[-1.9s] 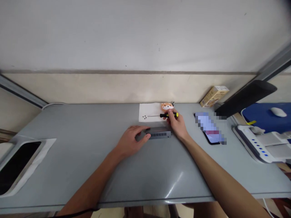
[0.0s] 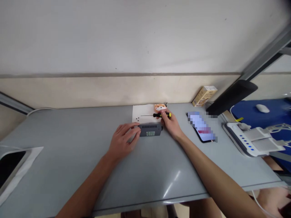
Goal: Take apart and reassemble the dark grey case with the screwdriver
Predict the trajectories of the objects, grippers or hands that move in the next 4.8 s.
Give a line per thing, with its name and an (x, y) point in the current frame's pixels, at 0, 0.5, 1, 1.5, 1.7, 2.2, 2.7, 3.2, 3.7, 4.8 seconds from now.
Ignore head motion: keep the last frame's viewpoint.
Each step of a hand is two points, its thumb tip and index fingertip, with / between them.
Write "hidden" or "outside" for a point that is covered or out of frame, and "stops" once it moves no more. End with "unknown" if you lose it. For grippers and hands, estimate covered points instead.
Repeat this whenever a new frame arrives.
black and yellow screwdriver: (157, 115) (156, 115) (175, 116) (173, 117) (173, 117) (170, 105) (155, 118) (165, 111) (170, 109) (163, 119)
dark grey case cover: (150, 128) (150, 129) (154, 129) (155, 129) (154, 129) (153, 128) (150, 128) (151, 130) (153, 135) (154, 133)
tiny black screw: hidden (140, 116) (160, 124) hidden hidden hidden hidden hidden hidden hidden
tiny black screw: hidden hidden hidden hidden hidden hidden (139, 120) (147, 111) (152, 110) (143, 128)
left hand: (137, 133)/(141, 132) (137, 133)/(140, 131) (153, 131)/(157, 131) (156, 130)/(159, 128) (156, 130)/(159, 128) (149, 131)/(156, 128) (127, 118)/(131, 118) (143, 127)/(142, 126) (150, 144)/(150, 127) (138, 127)/(143, 128)
right hand: (162, 110)/(159, 114) (163, 110)/(158, 113) (181, 107)/(180, 111) (178, 108)/(178, 112) (178, 108)/(178, 112) (180, 100)/(175, 104) (159, 114)/(156, 116) (175, 104)/(167, 109) (180, 101)/(173, 107) (169, 109)/(167, 114)

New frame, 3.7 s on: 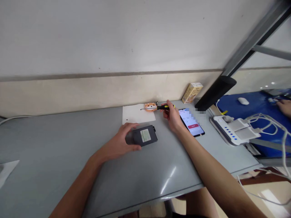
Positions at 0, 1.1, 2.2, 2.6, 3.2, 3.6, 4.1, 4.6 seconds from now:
black and yellow screwdriver: (160, 108) (152, 118) (142, 118) (155, 112) (162, 114) (160, 115) (161, 114) (163, 112)
dark grey case cover: (143, 136) (144, 133) (144, 134) (139, 132) (141, 131) (141, 131) stops
dark case base with green circuit board: (144, 136) (144, 132) (144, 132) (139, 130) (141, 130) (141, 131) stops
tiny black screw: (141, 110) (132, 129) hidden hidden hidden hidden hidden hidden
tiny black screw: (127, 120) (127, 120) (126, 120) (137, 117) (147, 124) hidden hidden hidden
left hand: (141, 144)/(140, 127) (126, 129)/(132, 129) (141, 140)/(147, 135) (134, 134)/(139, 129) (140, 133)/(144, 127) (140, 133)/(145, 125) (140, 133)/(146, 127) (135, 134)/(139, 124)
right hand: (168, 99)/(162, 105) (158, 107)/(156, 113) (146, 116)/(143, 117) (165, 101)/(159, 109) (168, 101)/(167, 108) (166, 102)/(165, 109) (168, 101)/(166, 108) (170, 100)/(168, 107)

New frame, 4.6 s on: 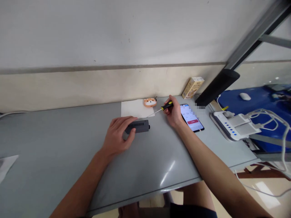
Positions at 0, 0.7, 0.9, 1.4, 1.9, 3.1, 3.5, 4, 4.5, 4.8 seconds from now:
black and yellow screwdriver: (163, 108) (164, 109) (167, 109) (162, 127) (157, 132) (161, 124) (162, 119) (164, 114) stops
dark case base with green circuit board: (138, 125) (137, 126) (138, 125) (140, 129) (140, 130) (142, 131) (141, 130) stops
left hand: (133, 129)/(137, 120) (130, 128)/(131, 123) (132, 128)/(130, 122) (132, 123)/(134, 121) (133, 123)/(134, 124) (148, 143)/(147, 138) (146, 137)/(147, 137) (128, 116)/(129, 117) (125, 116)/(127, 115) (137, 130)/(135, 122)
right hand: (170, 95)/(168, 103) (171, 95)/(169, 103) (176, 93)/(172, 103) (160, 116)/(165, 128) (153, 122)/(162, 133) (161, 109)/(161, 121) (166, 103)/(163, 115) (170, 99)/(166, 109) stops

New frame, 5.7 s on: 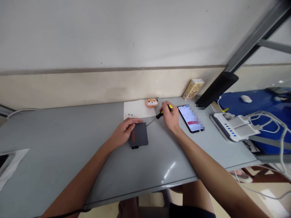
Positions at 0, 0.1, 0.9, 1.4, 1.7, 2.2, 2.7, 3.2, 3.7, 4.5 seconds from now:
black and yellow screwdriver: (160, 115) (159, 116) (158, 123) (163, 119) (164, 115) (164, 115) (164, 115) (165, 115) (164, 115) (169, 113)
left hand: (136, 124)/(142, 123) (135, 124)/(141, 123) (141, 132)/(146, 131) (149, 136)/(150, 136) (144, 127)/(145, 128) (130, 112)/(131, 112) (131, 112)/(133, 112) (130, 112)/(132, 111) (130, 112)/(132, 112) (141, 130)/(142, 124)
right hand: (163, 102)/(161, 112) (163, 103)/(161, 113) (156, 110)/(158, 121) (164, 103)/(164, 114) (169, 100)/(167, 110) (170, 100)/(166, 109) (169, 100)/(166, 110) (169, 100)/(166, 110) (168, 102)/(165, 111) (174, 101)/(170, 110)

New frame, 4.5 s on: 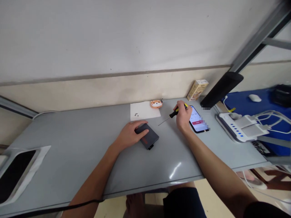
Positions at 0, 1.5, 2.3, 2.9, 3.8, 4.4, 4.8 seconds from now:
black and yellow screwdriver: (173, 114) (166, 125) (151, 129) (158, 125) (162, 121) (161, 121) (156, 117)
dark grey case cover: (147, 136) (148, 130) (147, 130) (156, 129) (163, 129) stops
dark case base with green circuit board: (147, 137) (147, 131) stops
left hand: (147, 131)/(148, 125) (148, 140)/(146, 124) (149, 142)/(147, 118) (148, 141)/(147, 119) (146, 137)/(146, 123) (149, 137)/(148, 123) (148, 135)/(149, 127)
right hand: (179, 103)/(175, 111) (167, 114)/(167, 125) (150, 124)/(152, 131) (159, 115)/(159, 124) (165, 110)/(164, 120) (161, 112)/(161, 121) (153, 112)/(158, 109)

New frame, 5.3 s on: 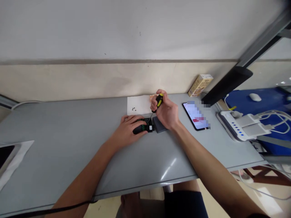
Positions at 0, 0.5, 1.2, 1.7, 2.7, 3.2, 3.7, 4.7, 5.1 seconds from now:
black and yellow screwdriver: (156, 106) (157, 106) (158, 107) (156, 107) (151, 114) (155, 110) (151, 112) (160, 107) (158, 107)
left hand: (147, 131)/(147, 125) (146, 131)/(147, 126) (146, 130)/(146, 126) (146, 131)/(146, 127) (139, 127)/(143, 120) (140, 127)/(140, 125) (132, 125)/(135, 124) (146, 112)/(148, 112) (146, 131)/(147, 119)
right hand: (164, 91)/(158, 94) (168, 90)/(159, 98) (165, 92)/(161, 99) (163, 93)/(160, 99) (157, 99)/(153, 106) (165, 94)/(159, 103) (157, 99)/(152, 108) (167, 93)/(161, 102) (165, 95)/(160, 104)

